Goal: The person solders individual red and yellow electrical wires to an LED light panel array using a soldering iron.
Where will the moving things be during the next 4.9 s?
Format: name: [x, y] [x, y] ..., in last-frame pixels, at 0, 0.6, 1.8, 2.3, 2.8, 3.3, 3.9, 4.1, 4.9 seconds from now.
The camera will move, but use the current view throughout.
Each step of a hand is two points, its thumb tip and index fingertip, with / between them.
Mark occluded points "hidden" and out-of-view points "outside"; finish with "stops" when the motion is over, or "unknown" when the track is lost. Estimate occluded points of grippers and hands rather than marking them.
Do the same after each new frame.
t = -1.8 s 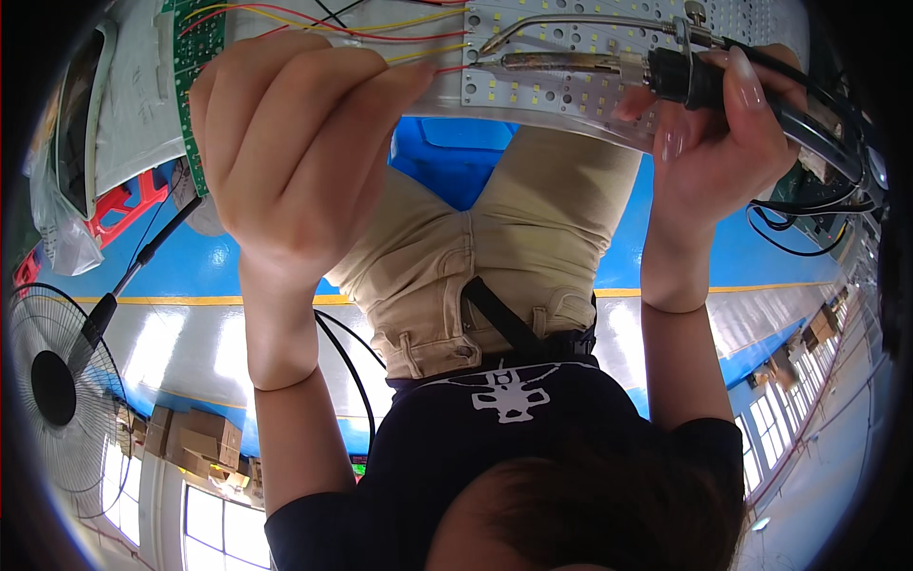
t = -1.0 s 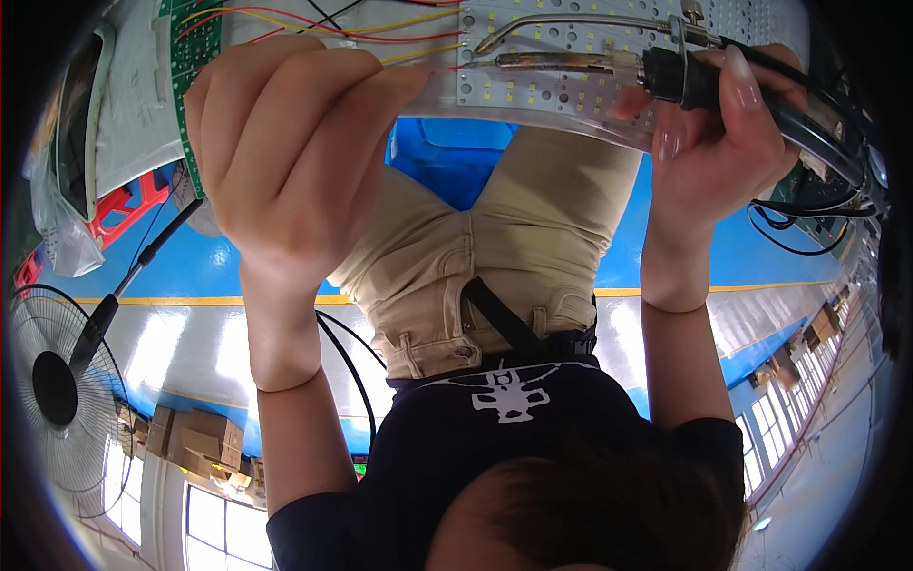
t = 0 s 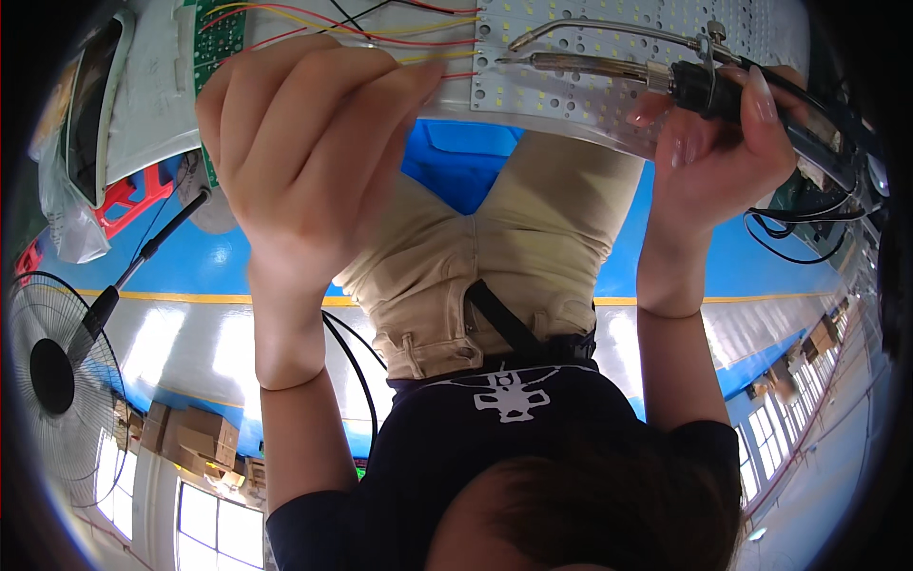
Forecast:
soldering iron with solder feed tube: [705, 90] [711, 81] [687, 72] stops
yellow wire: hidden hidden [411, 129] [426, 108] [422, 100] [288, 125] [307, 123] [315, 122] [341, 117]
red wire: hidden [274, 125] [401, 131] [409, 115] [428, 102] [245, 202] [277, 166] [258, 172] [241, 213]
left hand: [393, 94]/[420, 70] [243, 140]/[228, 130] [372, 136]/[359, 130] [385, 128]/[390, 103] [379, 111]/[385, 102] [322, 162]/[270, 176] [277, 135]/[259, 168] [282, 126]/[251, 181] [307, 119]/[246, 183]
right hand: [772, 89]/[714, 71] [750, 69]/[704, 79] [723, 68]/[695, 62] [754, 64]/[732, 76] [752, 61]/[728, 80] [758, 65]/[729, 80] [764, 69]/[733, 77] [776, 89]/[748, 90] [737, 56]/[720, 78]

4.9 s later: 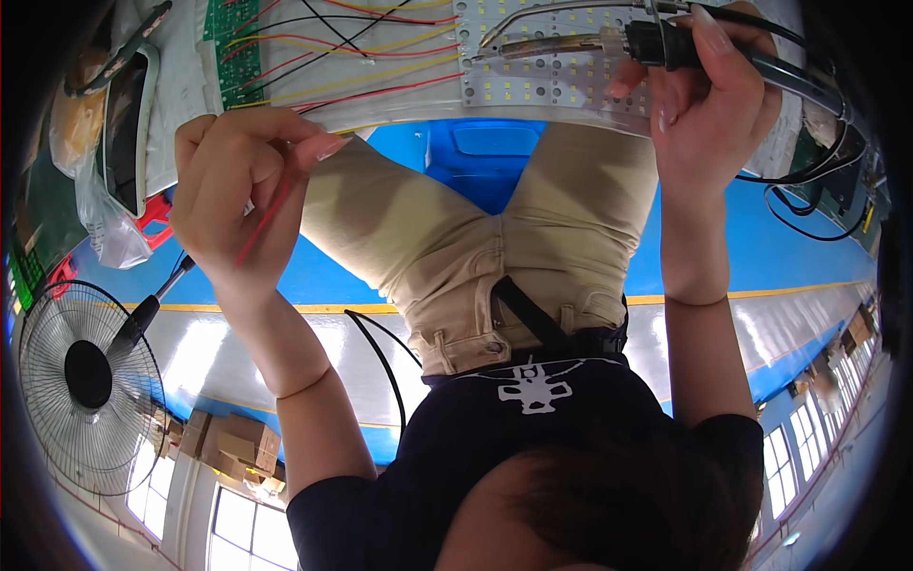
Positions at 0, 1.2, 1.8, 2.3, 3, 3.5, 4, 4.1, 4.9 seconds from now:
soldering iron with solder feed tube: [662, 44] [659, 50] [659, 53] [657, 56] [661, 57] [659, 61] [663, 62] stops
yellow wire: [351, 130] [443, 99] [444, 94] [444, 89] [448, 87] [458, 86] stops
red wire: [268, 217] [436, 124] [437, 123] [438, 115] stops
left hand: [322, 134]/[272, 191] [400, 108]/[415, 101] [400, 105]/[406, 103] [406, 100]/[408, 103] [411, 101]/[414, 104] [416, 93]/[421, 94] [433, 95]/[428, 99] [433, 94]/[427, 100] [421, 92]/[427, 94]
right hand: [706, 18]/[698, 45] [703, 21]/[693, 45] [708, 34]/[692, 49] [705, 35]/[689, 47] [710, 35]/[681, 38] [703, 36]/[691, 47] [696, 33]/[683, 38] [694, 36]/[685, 39] [704, 47]/[697, 39]

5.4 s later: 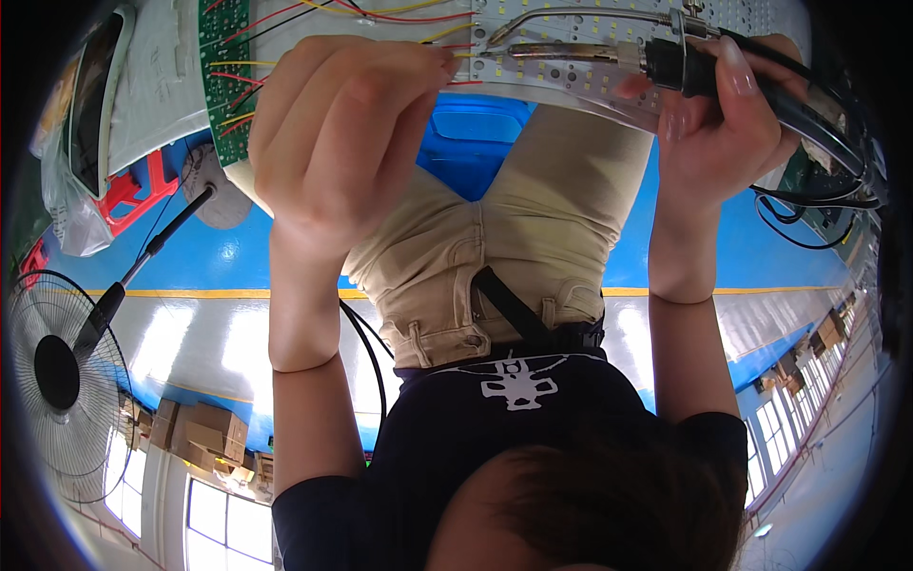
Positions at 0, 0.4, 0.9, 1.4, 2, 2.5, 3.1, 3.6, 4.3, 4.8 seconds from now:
right hand: [700, 43]/[690, 40] [707, 50]/[689, 44] [722, 51]/[694, 48] [731, 62]/[692, 44] [717, 46]/[688, 37] [709, 50]/[690, 44] [692, 44]/[695, 42] [688, 53]/[691, 35] [717, 46]/[709, 48] [736, 52]/[702, 61]

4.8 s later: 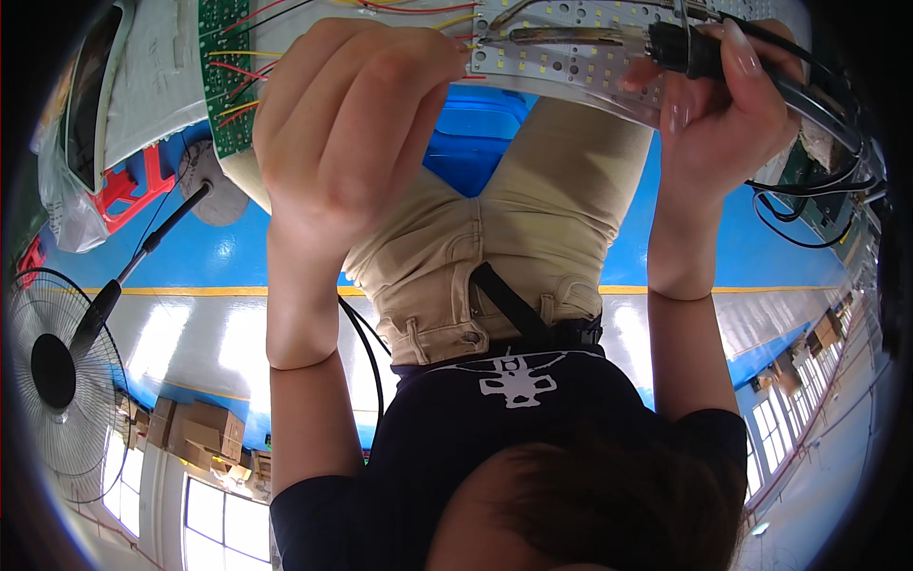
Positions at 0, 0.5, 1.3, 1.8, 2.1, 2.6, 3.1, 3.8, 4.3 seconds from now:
yellow wire: [471, 46] [472, 47] [472, 48] [430, 48] stops
left hand: [426, 54]/[441, 51] [427, 53]/[443, 51] [427, 52]/[442, 49] [445, 71]/[444, 61] [423, 85]/[430, 76] [413, 91]/[438, 71] [398, 82]/[439, 66] [399, 89]/[445, 67] [428, 94]/[437, 74]
right hand: [739, 50]/[705, 58] [732, 39]/[712, 50] [741, 53]/[703, 44] [753, 52]/[709, 44] [755, 45]/[728, 57] [747, 43]/[728, 56] [726, 38]/[716, 55] [711, 20]/[707, 39] [723, 47]/[712, 59]

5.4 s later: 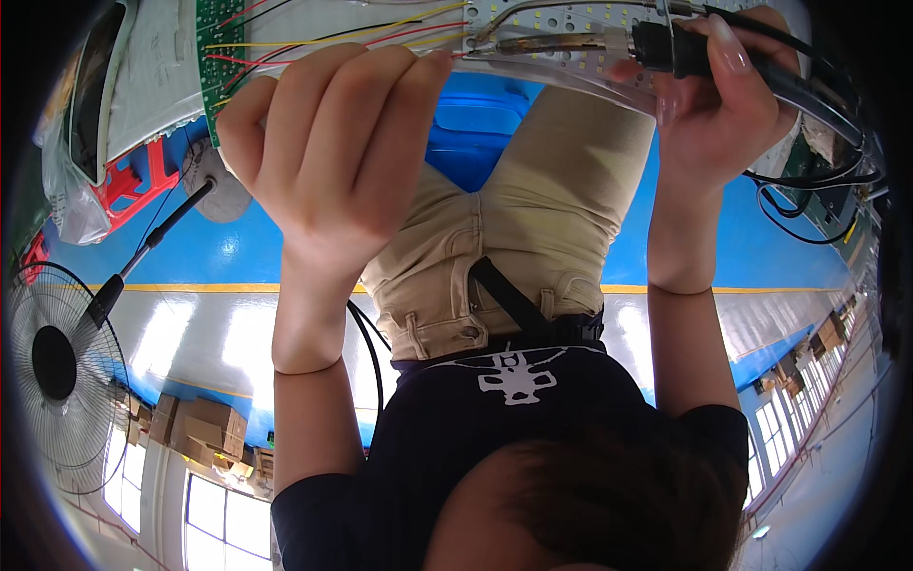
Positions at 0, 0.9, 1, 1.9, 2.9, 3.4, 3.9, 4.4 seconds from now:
yellow wire: [425, 41] [425, 41] [425, 41] [425, 41] [448, 40] [457, 39] stops
left hand: [396, 78]/[442, 60] [399, 77]/[442, 60] [400, 77]/[443, 60] [400, 76]/[443, 59] [410, 63]/[427, 44] [407, 53]/[431, 33] [418, 52]/[440, 34] [418, 52]/[440, 34]
right hand: [719, 32]/[701, 45] [720, 22]/[698, 39] [720, 33]/[696, 44] [711, 34]/[695, 8] [740, 11]/[722, 33] [725, 15]/[714, 37] [735, 23]/[711, 32] [733, 15]/[709, 28]

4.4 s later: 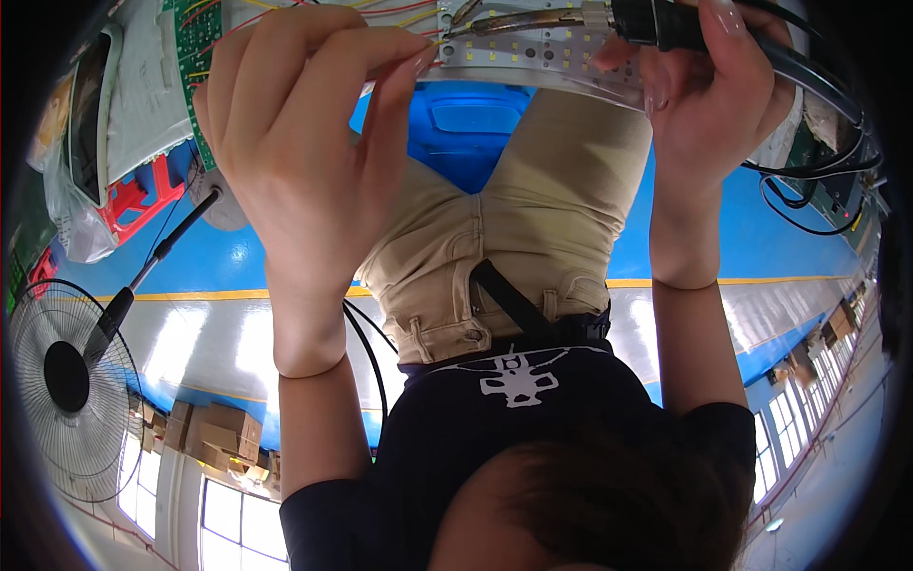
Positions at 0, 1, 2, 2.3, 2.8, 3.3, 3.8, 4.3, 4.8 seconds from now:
soldering iron with solder feed tube: [653, 21] [655, 22] [664, 31] [660, 29] [660, 31] [666, 40] [664, 43] [665, 44] [675, 44]
right hand: outside/[699, 15] outside/[699, 13] [727, 17]/[712, 52] outside/[706, 39] [718, 10]/[701, 38] [696, 22]/[694, 2] [706, 17]/[704, 49] [715, 27]/[712, 62] [700, 21]/[714, 34]

